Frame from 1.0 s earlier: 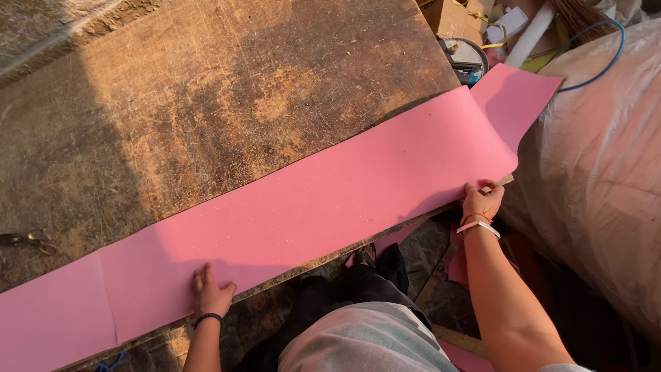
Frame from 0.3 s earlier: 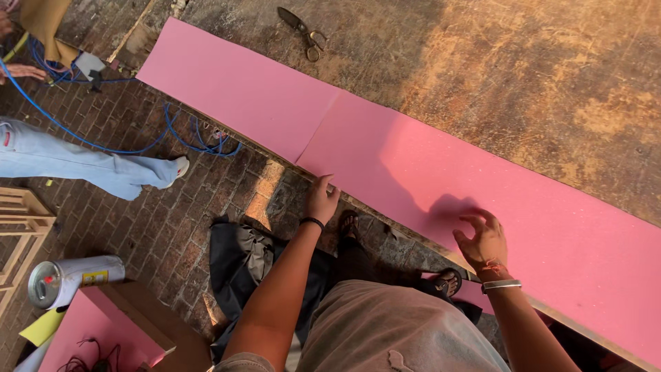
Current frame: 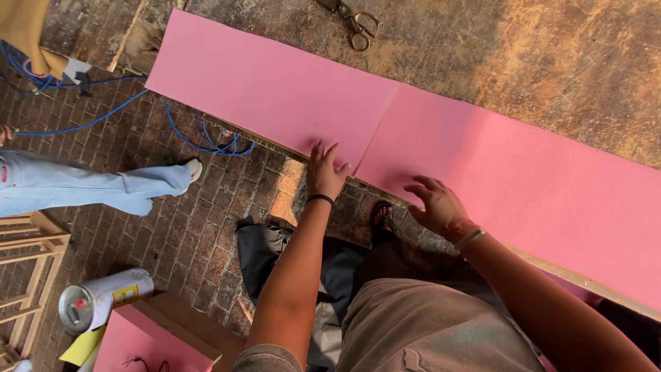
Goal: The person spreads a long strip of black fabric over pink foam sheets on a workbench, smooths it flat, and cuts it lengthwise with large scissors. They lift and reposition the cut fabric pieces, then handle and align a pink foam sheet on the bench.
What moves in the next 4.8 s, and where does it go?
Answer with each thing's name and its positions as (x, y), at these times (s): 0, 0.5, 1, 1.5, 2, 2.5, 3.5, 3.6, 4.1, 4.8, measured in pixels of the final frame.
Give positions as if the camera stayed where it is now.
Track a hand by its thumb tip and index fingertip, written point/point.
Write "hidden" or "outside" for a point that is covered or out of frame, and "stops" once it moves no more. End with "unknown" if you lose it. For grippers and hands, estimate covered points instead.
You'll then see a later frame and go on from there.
long pink foam strip: (522, 184) (494, 179) (518, 194) (583, 231) (646, 266) (646, 266) (646, 266) (646, 266) (619, 248) (609, 239)
left hand: (348, 166)/(336, 144) (356, 175)/(346, 149) (362, 178)/(350, 153) (499, 242)/(519, 216) (577, 277)/(596, 255) (597, 288)/(601, 275) outside outside (639, 328)/outside (629, 324)/outside
right hand: (412, 208)/(408, 187) (379, 212)/(366, 183) (406, 208)/(416, 173) (621, 296)/outside outside outside outside outside outside outside

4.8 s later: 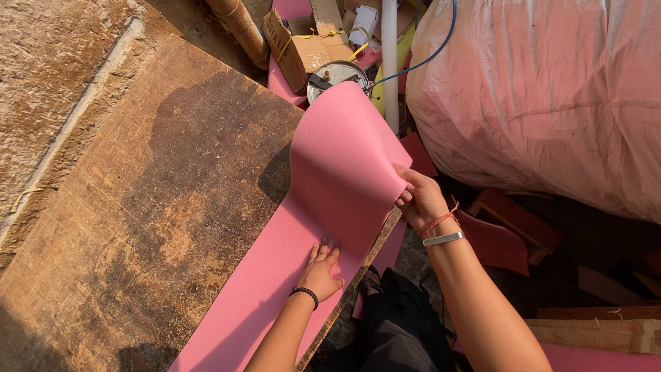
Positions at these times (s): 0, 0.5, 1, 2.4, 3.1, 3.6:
long pink foam strip: (253, 308) (248, 329) (226, 324) (226, 324) (226, 324) outside
left hand: (341, 283)/(338, 243) (346, 274)/(341, 239) (250, 344)/(235, 334) outside outside outside
right hand: (406, 173)/(399, 169) (406, 172)/(409, 160) (358, 196)/(355, 171) outside outside outside

